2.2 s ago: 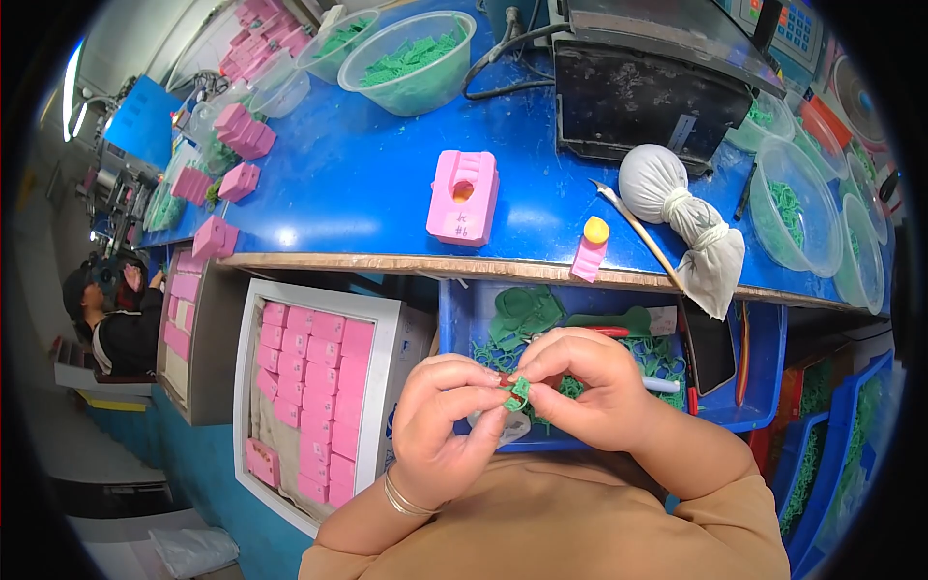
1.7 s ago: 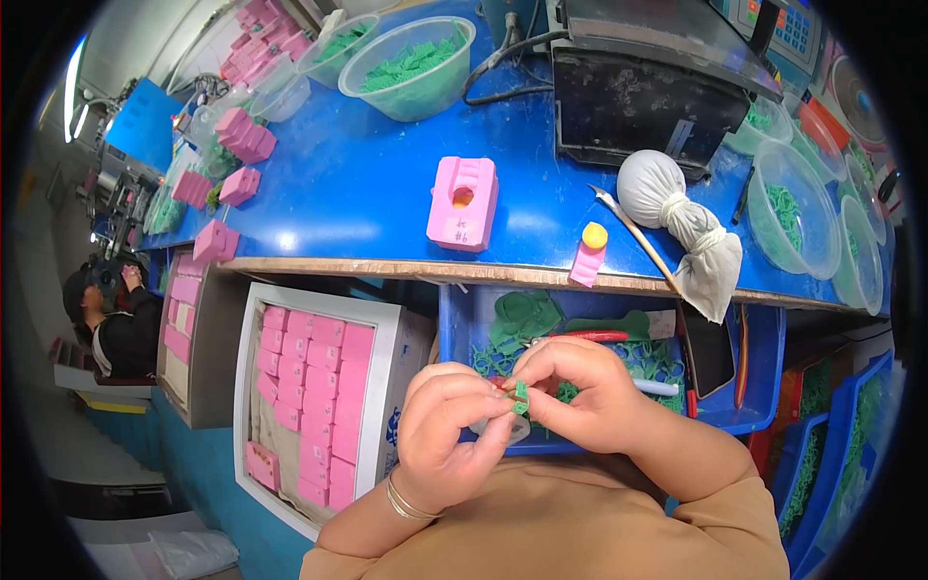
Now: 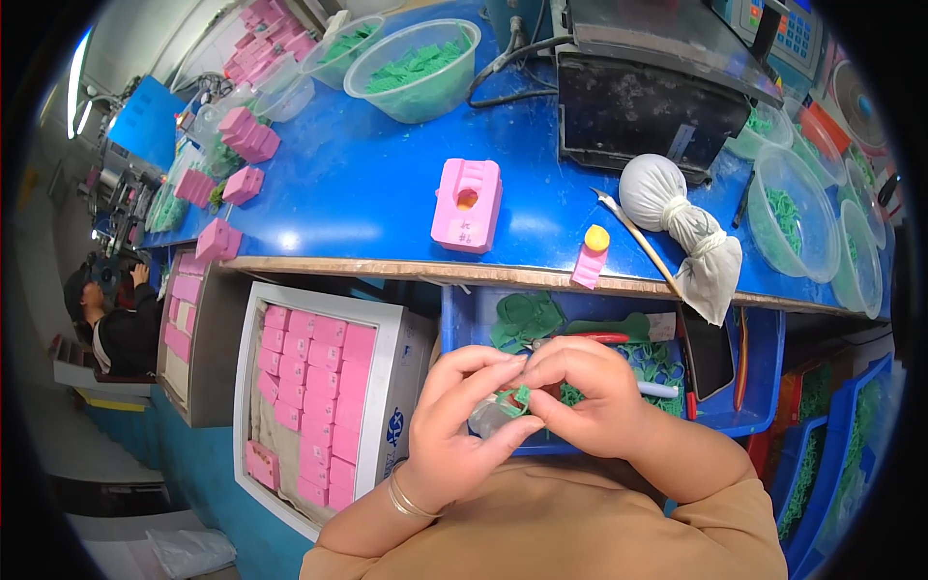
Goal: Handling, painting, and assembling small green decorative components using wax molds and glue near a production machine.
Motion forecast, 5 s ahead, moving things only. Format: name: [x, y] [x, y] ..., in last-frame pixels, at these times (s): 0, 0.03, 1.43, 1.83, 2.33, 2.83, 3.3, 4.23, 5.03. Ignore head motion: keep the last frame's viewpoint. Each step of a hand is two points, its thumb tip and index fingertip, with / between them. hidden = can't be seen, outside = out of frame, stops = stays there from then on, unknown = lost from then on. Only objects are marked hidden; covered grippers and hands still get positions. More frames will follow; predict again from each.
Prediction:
green wax ring: [516, 399] [514, 397] [495, 442] [495, 445] [509, 461] [509, 465] [508, 463] [513, 470] [501, 466]
wooden-handled carving knife: [638, 239] [638, 239] [688, 323] [677, 399] [603, 521] [601, 523] [594, 523] [588, 495] [597, 517]
left hand: [523, 410]/[511, 366] [525, 411]/[515, 365] [513, 456]/[509, 428] [511, 457]/[511, 432] [523, 467]/[519, 442] [524, 468]/[516, 446] [521, 467]/[512, 446] [501, 479]/[514, 459] [509, 477]/[508, 451]
right hand: [528, 394]/[523, 386] [527, 395]/[524, 387] [707, 336]/[693, 320] [627, 381]/[619, 361] [543, 496]/[548, 484] [536, 498]/[543, 488] [533, 491]/[535, 484] [536, 495]/[534, 487] [531, 503]/[544, 487]

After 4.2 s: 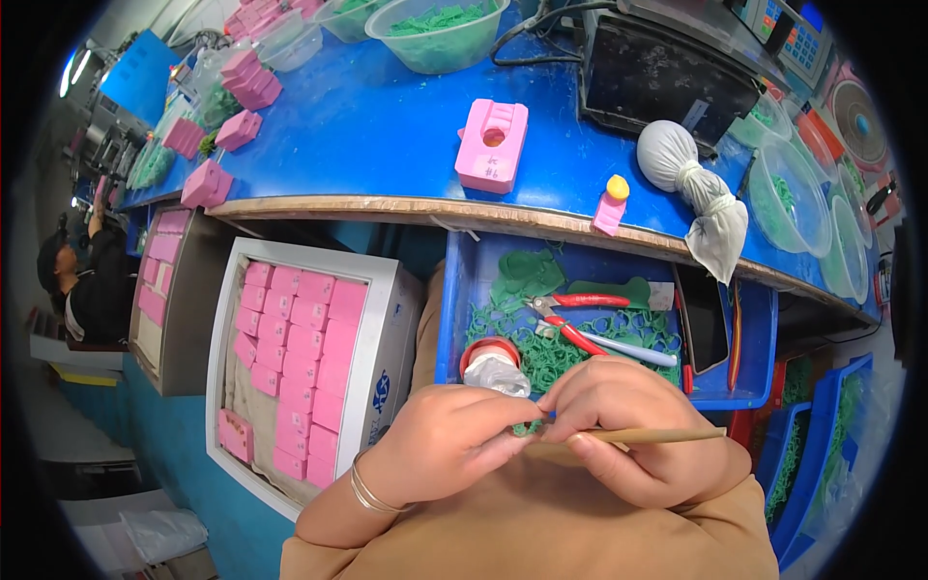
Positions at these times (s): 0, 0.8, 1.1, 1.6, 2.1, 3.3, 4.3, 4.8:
green wax ring: [528, 426] [516, 421] [514, 427] [515, 430] stops
wooden-handled carving knife: [629, 436] [641, 458] [643, 472] [640, 473] [622, 488] [640, 468] [632, 479] [626, 482]
left hand: [514, 438]/[530, 413] [524, 434]/[525, 403] [528, 440]/[524, 406] [528, 436]/[526, 405] [509, 431]/[519, 408] [519, 439]/[516, 418] [510, 431]/[515, 422] [512, 430]/[512, 424]
right hand: [568, 445]/[565, 436] [563, 454]/[580, 432] [556, 463]/[585, 444] [552, 465]/[584, 443] [533, 470]/[564, 450] [573, 462]/[577, 442] [548, 464]/[566, 451] [545, 470]/[561, 453]

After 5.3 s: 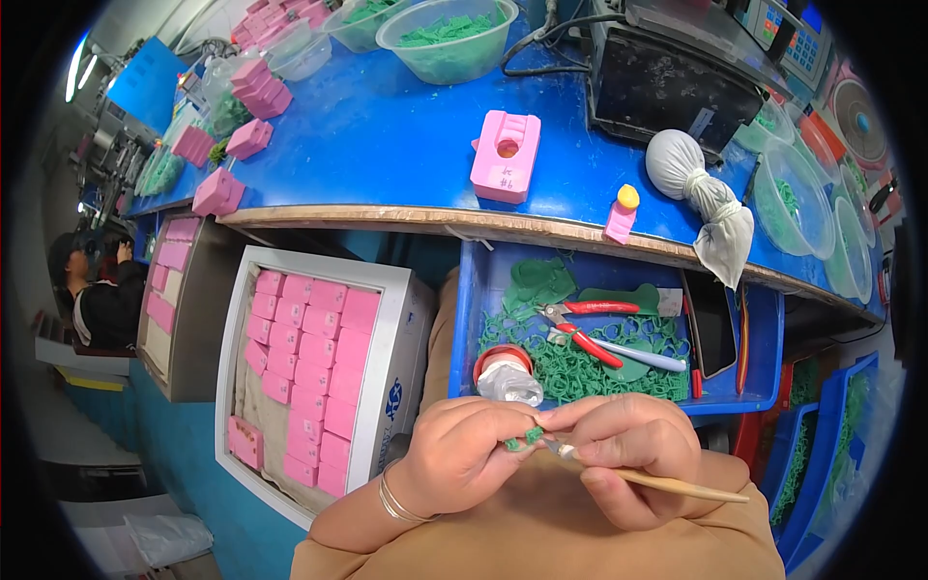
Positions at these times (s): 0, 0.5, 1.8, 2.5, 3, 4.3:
green wax ring: [526, 436] [527, 435] [531, 433] [524, 427] [523, 411] [560, 433]
wooden-handled carving knife: [647, 478] [638, 477] [648, 462] [659, 462] [584, 437] [630, 435]
left hand: [529, 439]/[526, 427] [530, 437]/[528, 423] [520, 442]/[528, 418] [531, 438]/[531, 418] [532, 428]/[544, 410] [531, 449]/[535, 417]
right hand: [578, 470]/[585, 446] [554, 471]/[573, 448] [565, 465]/[587, 441] [577, 462]/[589, 432] [555, 432]/[559, 420] [577, 446]/[596, 439]

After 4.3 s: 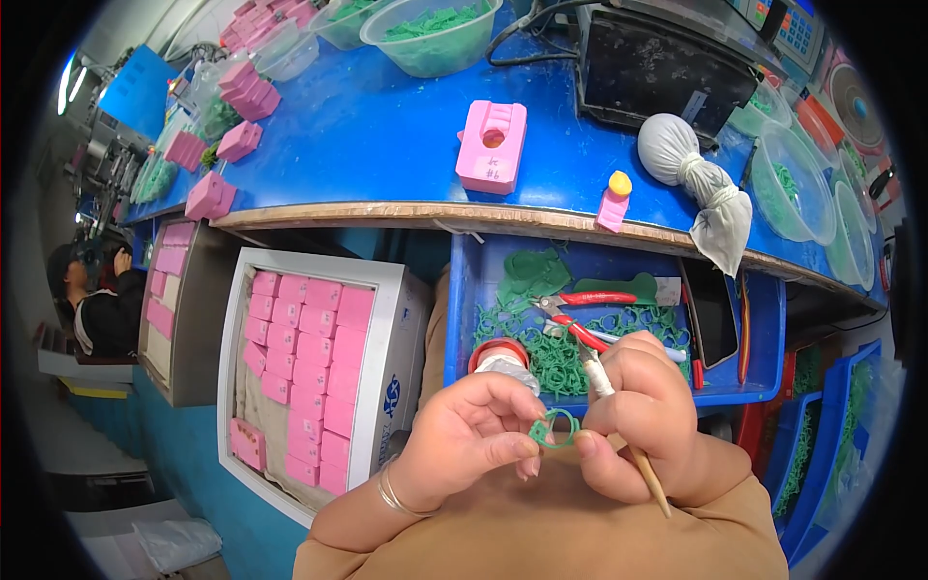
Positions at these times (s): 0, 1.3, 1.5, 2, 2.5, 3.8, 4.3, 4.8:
green wax ring: [554, 429] [540, 424] [541, 423] [542, 423] [542, 423] [535, 416] stops
wooden-handled carving knife: [626, 431] [630, 490] [628, 489] [623, 488] [633, 478] [623, 492] [615, 489] [617, 484]
left hand: [524, 446]/[528, 412] [519, 449]/[504, 420] [521, 449]/[504, 420] [530, 446]/[500, 418] [522, 452]/[505, 424] [527, 441]/[495, 412] [524, 443]/[492, 413] [519, 447]/[501, 418]
right hand: [572, 442]/[591, 435] [571, 470]/[568, 454] [569, 468]/[568, 454] [568, 468]/[566, 450] [569, 465]/[568, 448] [572, 480]/[560, 459] [555, 466]/[559, 448] [553, 469]/[556, 448]

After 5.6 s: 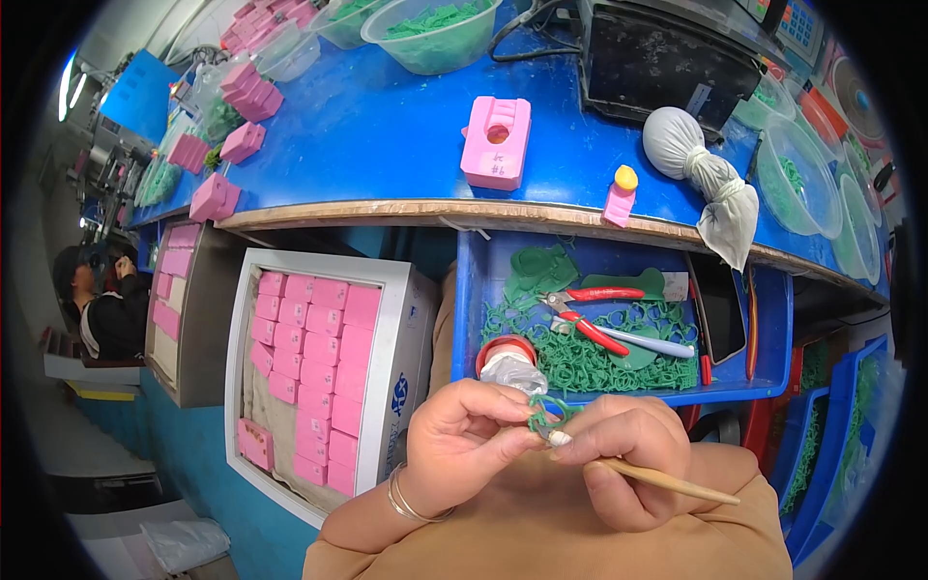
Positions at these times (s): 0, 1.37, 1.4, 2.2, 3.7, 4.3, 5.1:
wooden-handled carving knife: [638, 473] [607, 558] [607, 559] [641, 482] [654, 464] [634, 499] [635, 498]
left hand: [532, 439]/[510, 412] [517, 425]/[505, 400] [513, 425]/[506, 399] [516, 442]/[518, 409] [516, 442]/[516, 406] [521, 450]/[511, 414] [518, 453]/[509, 414]
right hand: [574, 461]/[567, 447] [593, 532]/[585, 514] [594, 543]/[592, 521] [594, 469]/[578, 461] [604, 469]/[588, 454] [579, 489]/[569, 484] [580, 487]/[565, 479]

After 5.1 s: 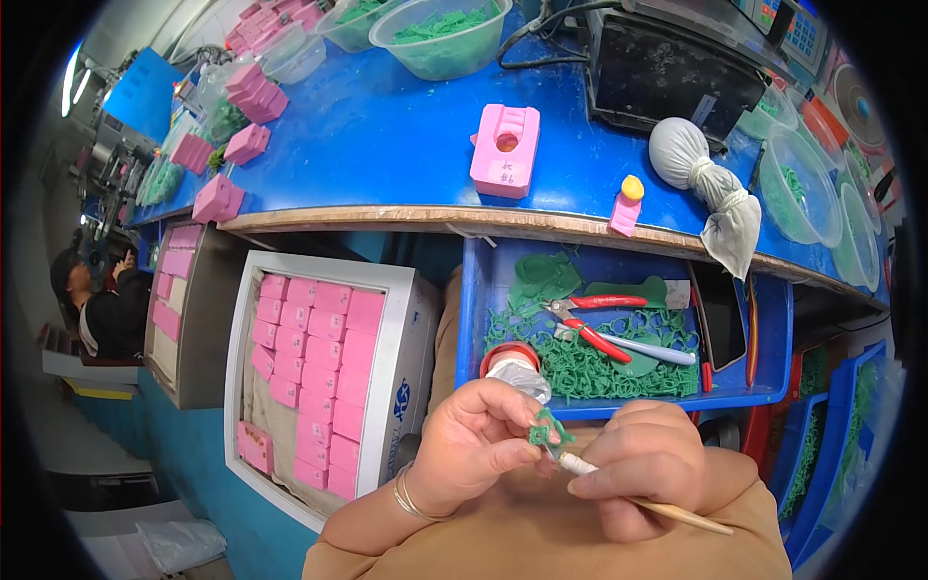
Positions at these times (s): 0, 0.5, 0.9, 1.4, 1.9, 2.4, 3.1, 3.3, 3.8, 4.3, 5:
green wax ring: [548, 432] [547, 425] [550, 434] [552, 435] [550, 435] [558, 443] [566, 452] [567, 450] [569, 448] [564, 434] [553, 435]
wooden-handled carving knife: [639, 502] [620, 556] [682, 464] [644, 483] [651, 461] [697, 423] [673, 465] [670, 471] [708, 461] [665, 426] [595, 422]
left hand: [524, 458]/[515, 420] [523, 452]/[516, 416] [516, 449]/[526, 417] [519, 447]/[531, 414] [519, 449]/[528, 416] [524, 455]/[538, 428] [540, 457]/[548, 431] [539, 456]/[549, 432] [539, 455]/[543, 430] [538, 455]/[534, 422] [551, 453]/[553, 415]
right hand: [586, 492]/[572, 483] [604, 540]/[607, 527] [628, 468]/[616, 451] [582, 471]/[573, 457] [599, 473]/[578, 462] [652, 449]/[650, 418] [602, 461]/[598, 450] [598, 464]/[593, 456] [644, 473]/[638, 457] [617, 460]/[632, 439] [567, 434]/[563, 415]

